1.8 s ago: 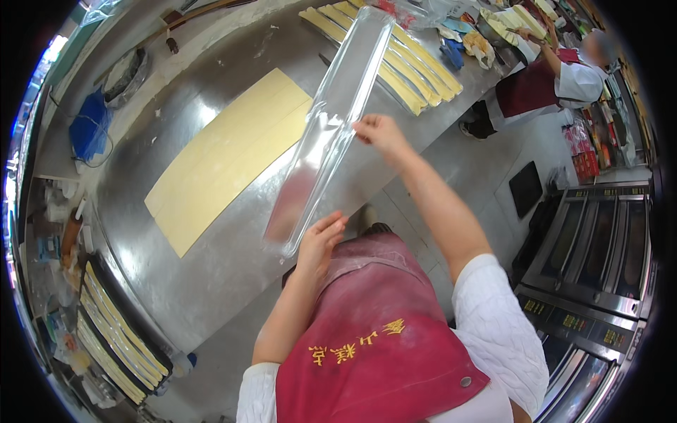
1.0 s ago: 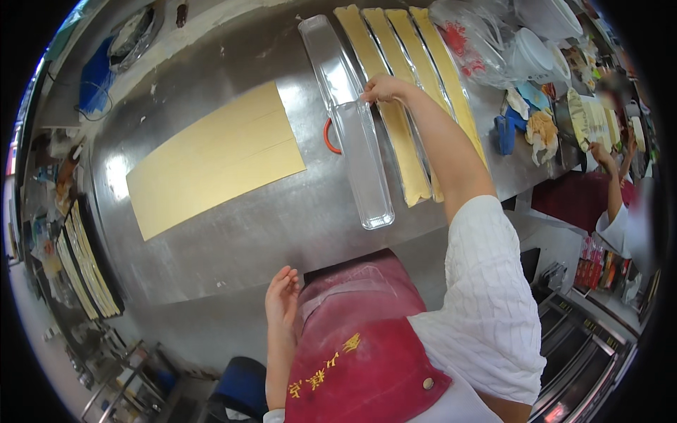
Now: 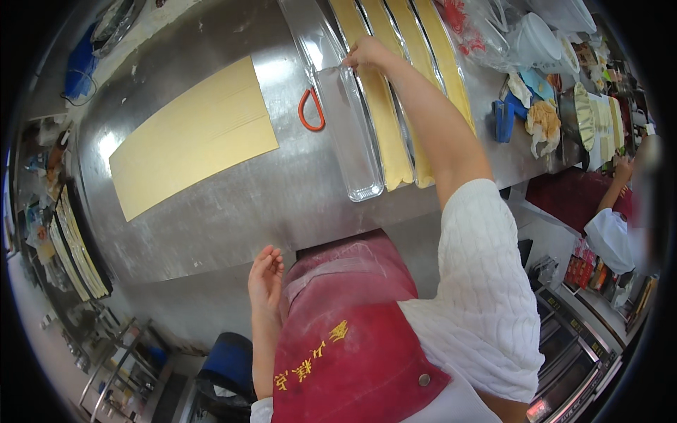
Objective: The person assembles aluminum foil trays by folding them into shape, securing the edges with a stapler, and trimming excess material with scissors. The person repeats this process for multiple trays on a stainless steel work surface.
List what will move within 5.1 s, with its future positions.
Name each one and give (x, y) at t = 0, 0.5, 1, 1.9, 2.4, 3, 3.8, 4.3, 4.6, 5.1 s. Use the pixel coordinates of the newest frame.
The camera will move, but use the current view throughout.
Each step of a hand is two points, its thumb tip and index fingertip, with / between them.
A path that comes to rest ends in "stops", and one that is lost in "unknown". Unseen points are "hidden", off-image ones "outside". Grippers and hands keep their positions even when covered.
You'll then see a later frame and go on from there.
long aluminum foil tray: (333, 72) (254, 86) (204, 195) (198, 218) (216, 211) (270, 164) (224, 176) (217, 206) (203, 243) (204, 265)
blue stapler: (502, 121) (502, 121) (502, 121) (502, 121) (502, 121) (502, 121) (502, 124) (305, 279) (234, 326) (197, 351)
left hand: (267, 258)/(269, 247) (280, 238)/(284, 229) (219, 218)/(218, 211) (216, 237)/(210, 227) (231, 236)/(233, 230) (281, 196)/(283, 192) (250, 209)/(250, 205) (241, 245)/(237, 239) (228, 279)/(215, 262) (224, 292)/(207, 269)
right hand: (340, 64)/(348, 63) (281, 87)/(283, 90) (228, 207)/(230, 209) (216, 235)/(219, 233) (239, 225)/(238, 226) (304, 182)/(298, 181) (503, 113)/(510, 113) (340, 262)/(295, 220) (262, 316)/(255, 249) (239, 333)/(242, 273)

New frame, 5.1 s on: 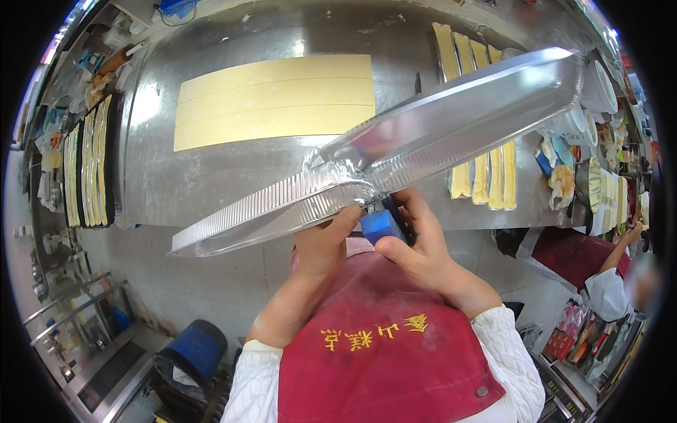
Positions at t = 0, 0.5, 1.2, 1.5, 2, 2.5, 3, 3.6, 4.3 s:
long aluminum foil tray: (344, 178) (348, 184) (366, 200) (352, 170) (280, 155) (258, 166) (273, 123) (334, 144) (346, 137)
blue stapler: (383, 223) (381, 221) (378, 212) (377, 209) (399, 190) (415, 187) stops
left hand: (355, 210)/(341, 184) (356, 209)/(348, 186) (385, 234)/(372, 201) (374, 205)/(369, 188) (262, 164)/(270, 156) (244, 172)/(242, 165) (254, 129)/(260, 128) (334, 157)/(319, 113) (338, 131)/(328, 122)
right hand: (376, 245)/(380, 196) (376, 240)/(382, 191) (381, 227)/(377, 200) (372, 202)/(366, 187) (388, 184)/(393, 179) (431, 278)/(404, 292) (435, 174)/(438, 178) (357, 139)/(372, 132) (362, 145)/(368, 149)

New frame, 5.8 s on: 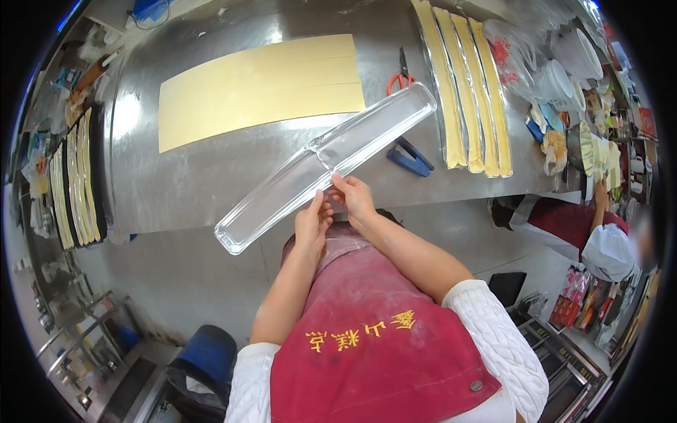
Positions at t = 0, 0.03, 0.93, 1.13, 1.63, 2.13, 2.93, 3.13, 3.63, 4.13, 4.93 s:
long aluminum foil tray: (322, 161) (319, 163) (315, 163) (316, 162) (318, 173) (316, 180) (319, 182) (319, 181) (318, 183) (314, 185) (312, 185)
left hand: (324, 194)/(328, 200) (321, 192)/(325, 198) (322, 188)/(321, 184) (321, 188)/(321, 186) (322, 193)/(325, 195) (317, 200)/(319, 189) (323, 210)/(319, 180) (323, 211)/(319, 180) (321, 211)/(316, 181) (303, 180)/(298, 168) (303, 175)/(297, 172)
right hand: (334, 174)/(335, 186) (333, 178)/(334, 190) (332, 179)/(329, 189) (333, 176)/(332, 187) (328, 184)/(331, 195) (328, 193)/(330, 200) (331, 193)/(332, 201) (331, 193)/(331, 200) (326, 195)/(327, 202) (323, 196)/(325, 203) (320, 194)/(321, 200)

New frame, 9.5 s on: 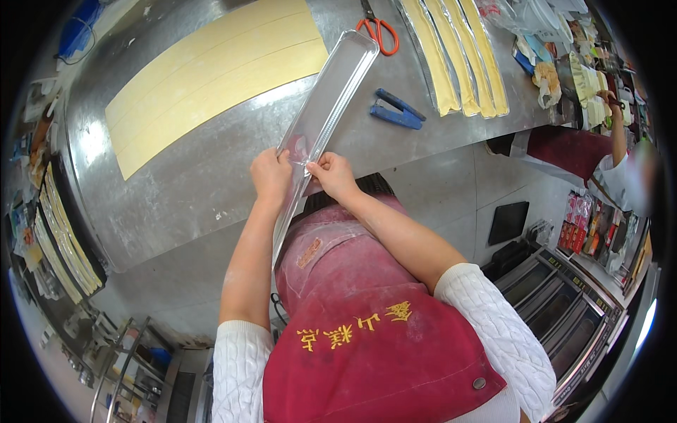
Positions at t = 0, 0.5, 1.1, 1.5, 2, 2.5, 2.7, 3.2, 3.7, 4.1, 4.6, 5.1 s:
long aluminum foil tray: (298, 162) (298, 160) (295, 157) (290, 157) (289, 156) (288, 155) (287, 153) (285, 153) (287, 150) (287, 148) (286, 147) (279, 147)
left hand: (286, 151)/(279, 159) (287, 150)/(280, 155) (310, 189)/(309, 195) (300, 173)/(302, 173) (301, 174)/(297, 172) (298, 174)/(294, 171) (297, 174)/(294, 171) (297, 173)/(294, 170) (297, 167)/(296, 167) (298, 166)/(298, 165) (296, 165)/(297, 165) (290, 163)/(291, 163)
right hand: (307, 164)/(313, 169) (308, 161)/(312, 170) (308, 160)/(312, 169) (306, 164)/(310, 172) (306, 164)/(308, 173) (305, 163)/(306, 173) (307, 158)/(307, 170) (305, 156)/(305, 169) (303, 156)/(306, 166) (303, 154)/(307, 165) (309, 152)/(315, 157) (379, 125)/(396, 98)

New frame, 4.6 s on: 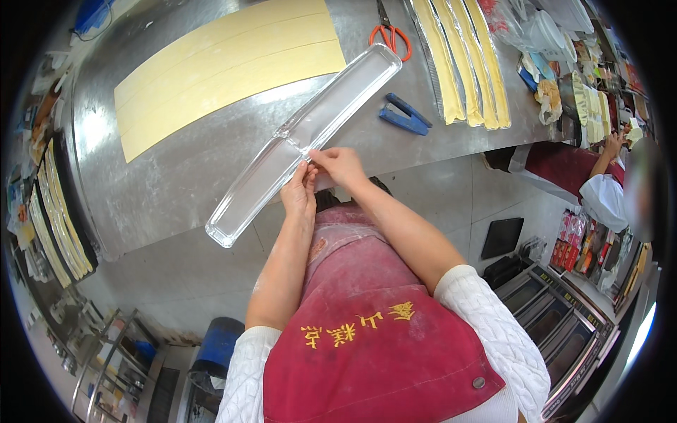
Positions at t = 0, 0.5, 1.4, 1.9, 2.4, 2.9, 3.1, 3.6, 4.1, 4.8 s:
long aluminum foil tray: (293, 144) (286, 143) (296, 148) (297, 146) (298, 142) (293, 146) (292, 151) (264, 150) (244, 142) (268, 157)
blue stapler: (405, 114) (394, 114) (331, 175) (329, 176) (331, 174) (330, 175) (329, 179) (345, 166) (410, 114) (410, 114)
left hand: (302, 163)/(302, 162) (296, 159)/(296, 160) (306, 165)/(306, 165) (306, 164)/(306, 162) (308, 162)/(308, 161) (312, 163)/(315, 157) (310, 166)/(312, 161) (273, 172)/(282, 169) (255, 173)/(263, 176) (265, 179)/(268, 179)
right hand: (316, 149)/(321, 155) (386, 129)/(404, 104) (323, 169)/(324, 162) (321, 166)/(323, 162) (322, 161)/(323, 160) (321, 165)/(321, 160) (319, 171)/(319, 165) (343, 165)/(347, 152) (341, 128)/(339, 107) (276, 149)/(275, 136)

